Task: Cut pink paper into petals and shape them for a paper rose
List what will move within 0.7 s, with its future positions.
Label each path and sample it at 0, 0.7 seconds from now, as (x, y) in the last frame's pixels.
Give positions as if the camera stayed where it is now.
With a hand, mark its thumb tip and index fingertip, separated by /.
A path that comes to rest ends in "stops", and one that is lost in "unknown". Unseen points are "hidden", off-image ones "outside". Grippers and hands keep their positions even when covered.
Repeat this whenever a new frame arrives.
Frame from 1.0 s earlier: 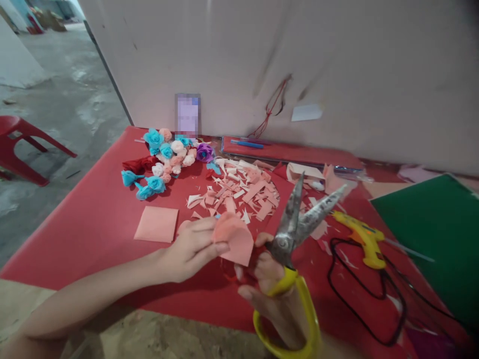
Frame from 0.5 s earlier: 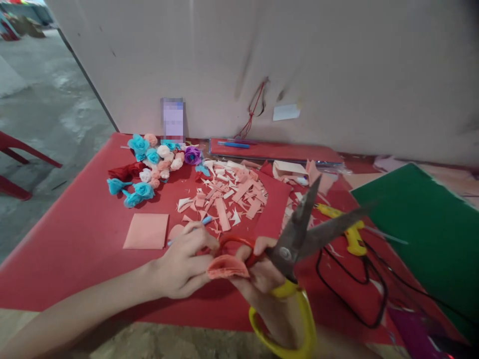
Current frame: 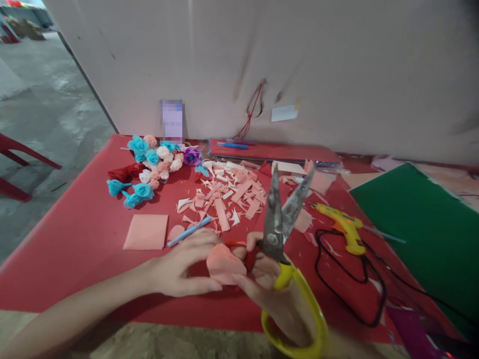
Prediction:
scissors with yellow and red handles: (273, 246) (256, 231)
left hand: (225, 285)/(231, 272) (220, 257)/(231, 262)
right hand: (232, 274)/(241, 249) (226, 260)/(233, 244)

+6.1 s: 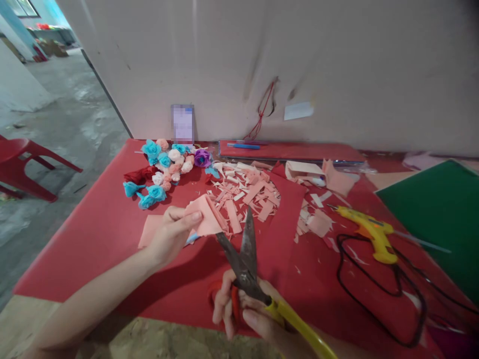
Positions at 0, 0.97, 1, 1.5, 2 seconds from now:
folded pink paper stack: (206, 216) (210, 225) (210, 225) (209, 223) (217, 231)
left hand: (204, 215)/(201, 235) (206, 222)/(196, 245) (206, 223)/(196, 246) (205, 220)/(198, 241) (212, 230)/(197, 250)
right hand: (235, 309)/(222, 295) (237, 312)/(221, 300) (237, 312)/(222, 300) (239, 315)/(225, 304) (234, 295)/(228, 294)

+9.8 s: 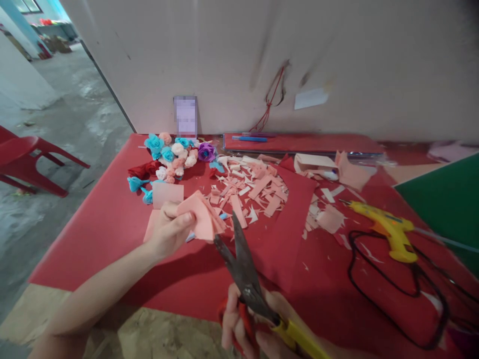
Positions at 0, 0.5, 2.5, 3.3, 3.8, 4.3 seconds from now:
folded pink paper stack: (202, 217) (205, 221) hidden (214, 233) stops
right hand: (253, 316)/(226, 315) (256, 327)/(229, 316) (244, 321)/(226, 324) (240, 309)/(233, 318) (236, 311)/(239, 328) unknown

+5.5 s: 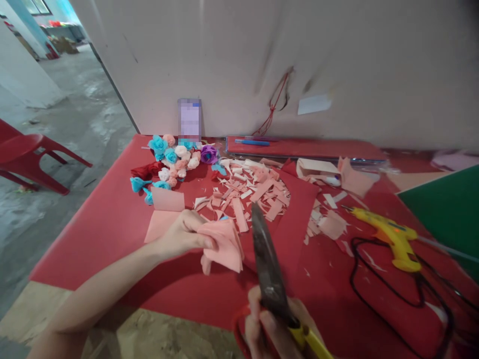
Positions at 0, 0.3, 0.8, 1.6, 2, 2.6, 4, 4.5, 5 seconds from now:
scissors with yellow and red handles: (275, 298) (284, 252) (278, 259) (268, 267) (268, 270) (320, 229) hidden (310, 256) (307, 258)
folded pink paper stack: (224, 245) (228, 246) (235, 252) (237, 267) (236, 270) (214, 244) (200, 235) (192, 232) (196, 235)
left hand: (216, 245)/(213, 267) (219, 246)/(217, 273) (233, 256)/(209, 280) (240, 273)/(253, 261) (238, 276)/(252, 268) (216, 239)/(231, 238) (200, 235)/(225, 227) (197, 237)/(221, 224) (204, 233)/(222, 227)
right hand: (258, 303)/(253, 323) (242, 291)/(256, 253) unknown

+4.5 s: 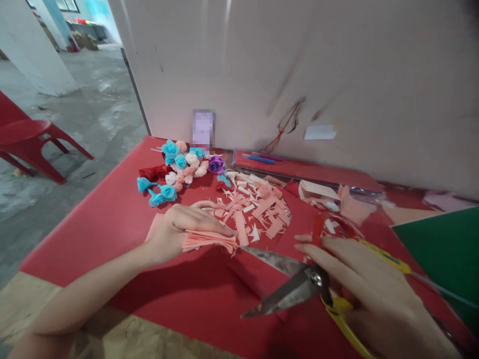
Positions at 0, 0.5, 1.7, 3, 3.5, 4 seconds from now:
scissors with yellow and red handles: (314, 279) (313, 280) (295, 292) (282, 289) (291, 291) (312, 270)
folded pink paper stack: (210, 241) (212, 245) (228, 267) (226, 251) (226, 248) (206, 260)
left hand: (217, 247)/(237, 237) (220, 244)/(238, 240) (229, 261)/(227, 266) (222, 266)/(243, 259) (225, 258)/(238, 262) (211, 245)/(237, 254)
right hand: (328, 267)/(299, 252) (323, 267)/(295, 251) (310, 283)/(276, 271) (274, 296)/(270, 303) (276, 298)/(276, 304) (296, 269)/(274, 247)

